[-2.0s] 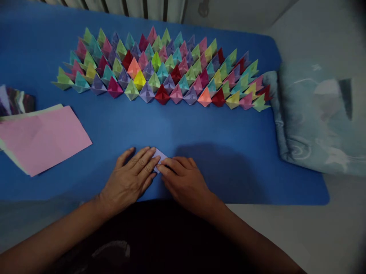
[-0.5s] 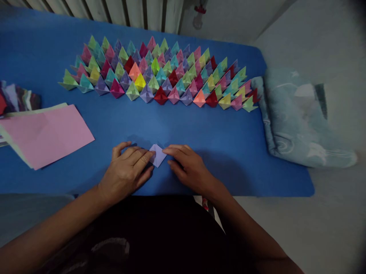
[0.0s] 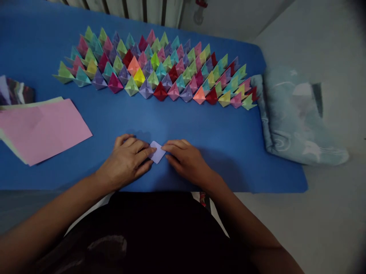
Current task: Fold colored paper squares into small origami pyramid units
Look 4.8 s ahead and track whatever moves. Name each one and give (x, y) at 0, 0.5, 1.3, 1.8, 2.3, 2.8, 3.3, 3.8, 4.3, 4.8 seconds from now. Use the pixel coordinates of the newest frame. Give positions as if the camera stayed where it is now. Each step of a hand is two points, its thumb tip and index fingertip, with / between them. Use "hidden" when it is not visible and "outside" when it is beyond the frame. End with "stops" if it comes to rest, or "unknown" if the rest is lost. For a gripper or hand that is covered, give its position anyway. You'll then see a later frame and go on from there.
left hand: (151, 159)/(156, 150) (151, 157)/(156, 150) (150, 156)/(156, 151) (152, 151)/(154, 149) (150, 148)/(150, 148) (154, 147)/(157, 144) (153, 144)/(154, 146) (154, 143)/(152, 143) (149, 160)/(158, 153) (151, 160)/(162, 151)
right hand: (167, 154)/(159, 150) (167, 152)/(160, 152) (164, 152)/(160, 153) (164, 150)/(161, 150) (163, 148)/(162, 150) stops

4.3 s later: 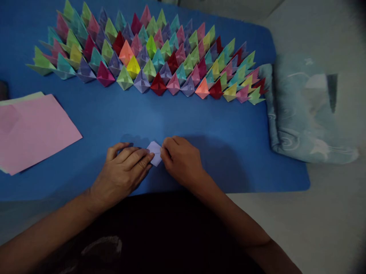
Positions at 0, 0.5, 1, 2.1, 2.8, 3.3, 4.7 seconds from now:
folded lavender origami paper: (155, 153) (155, 153) (154, 154) (155, 145) (156, 146) (153, 155) (155, 155)
left hand: (147, 163)/(157, 156) (150, 164)/(161, 154) (140, 165)/(150, 156) (156, 149)/(143, 144) (152, 146)/(154, 146) (147, 163)/(154, 158) (147, 163)/(154, 162)
right hand: (164, 147)/(163, 150) (161, 148)/(163, 151) (166, 148)/(168, 151) (179, 150)/(178, 145) (164, 148)/(158, 149) (161, 157)/(154, 154) (165, 160)/(160, 158)

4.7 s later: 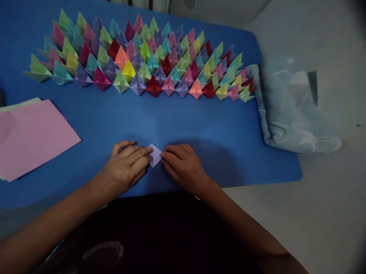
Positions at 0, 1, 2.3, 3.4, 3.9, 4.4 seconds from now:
folded lavender origami paper: (154, 155) (153, 149) (154, 149) (146, 152) (147, 150) (149, 150)
left hand: (146, 162)/(153, 161) (152, 150)/(152, 142) (145, 160)/(157, 153) (134, 163)/(140, 154) (134, 162)/(147, 154) (135, 168)/(147, 157)
right hand: (164, 158)/(159, 157) (159, 150)/(161, 153) (164, 149)/(167, 152) (153, 150)/(150, 152) (149, 150)/(150, 152) (153, 151)/(153, 151)

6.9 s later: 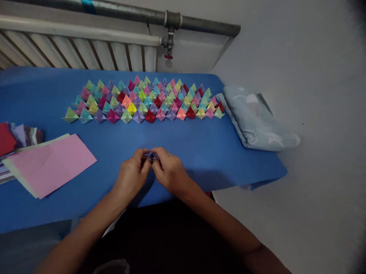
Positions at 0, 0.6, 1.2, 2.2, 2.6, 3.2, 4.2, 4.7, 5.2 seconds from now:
folded lavender origami paper: (150, 155) (150, 159) (151, 162) (151, 166) (151, 169) (150, 171) (148, 172) (152, 167) (154, 165)
left hand: (150, 158)/(152, 153) (149, 160)/(146, 157) (154, 165)/(147, 156) (153, 171)/(144, 182) (151, 169)/(148, 180) (146, 165)/(145, 183) (148, 160)/(146, 175) (154, 164)/(147, 175) (151, 162)/(145, 166)
right hand: (155, 160)/(148, 157) (158, 157)/(152, 158) (150, 163)/(154, 159) (150, 162)/(155, 169) (151, 166)/(156, 173) (149, 169)/(156, 179) (147, 172)/(153, 178) (155, 166)/(155, 161) (157, 165)/(154, 166)

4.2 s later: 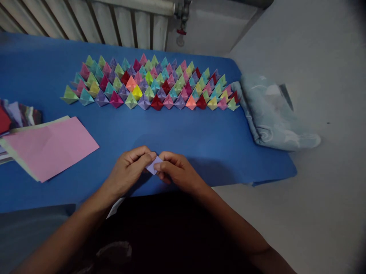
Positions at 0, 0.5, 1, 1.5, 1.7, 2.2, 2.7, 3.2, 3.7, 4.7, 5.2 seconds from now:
folded lavender origami paper: (154, 164) (158, 159) (159, 156) (159, 157) (159, 156) (159, 156) (159, 156) (159, 156) (159, 156) (158, 153) (155, 156)
left hand: (156, 152)/(152, 167) (161, 156)/(153, 167) (156, 153)/(149, 156) (156, 162)/(160, 161) (156, 160)/(158, 160) (156, 158)/(156, 157) (156, 156)/(157, 156) (157, 151)/(152, 157) (157, 149)/(153, 153) (149, 161)/(160, 154) (144, 165)/(154, 157)
right hand: (154, 165)/(160, 171) (161, 158)/(162, 153) (163, 156)/(159, 157) (163, 160)/(159, 156) (163, 160)/(159, 158) (163, 158)/(161, 157) (165, 155)/(164, 158) (163, 152)/(166, 158) (163, 152)/(166, 155) (160, 150)/(158, 153) (158, 152)/(158, 153)

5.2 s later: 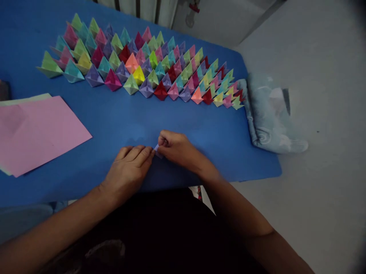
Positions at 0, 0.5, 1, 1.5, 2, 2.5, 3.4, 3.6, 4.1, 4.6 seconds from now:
folded lavender origami paper: (157, 151) (155, 150) (159, 151) (160, 149) (168, 146) (168, 148) (162, 150) (163, 149) (162, 146) (162, 146)
left hand: (146, 161)/(156, 152) (144, 160)/(155, 152) (149, 160)/(155, 153) (153, 145)/(162, 143) (170, 151)/(159, 144) (166, 151)/(166, 151) (161, 155)/(162, 154) (160, 154)/(162, 153) (159, 150)/(159, 150) (161, 148)/(159, 149)
right hand: (160, 147)/(161, 148) (159, 147)/(161, 148) (158, 148)/(162, 145) (180, 146)/(182, 145) (172, 152)/(173, 145) (169, 152)/(169, 156) (167, 153)/(158, 145) (168, 153)/(163, 149) (166, 149)/(164, 151) (166, 147)/(165, 151)

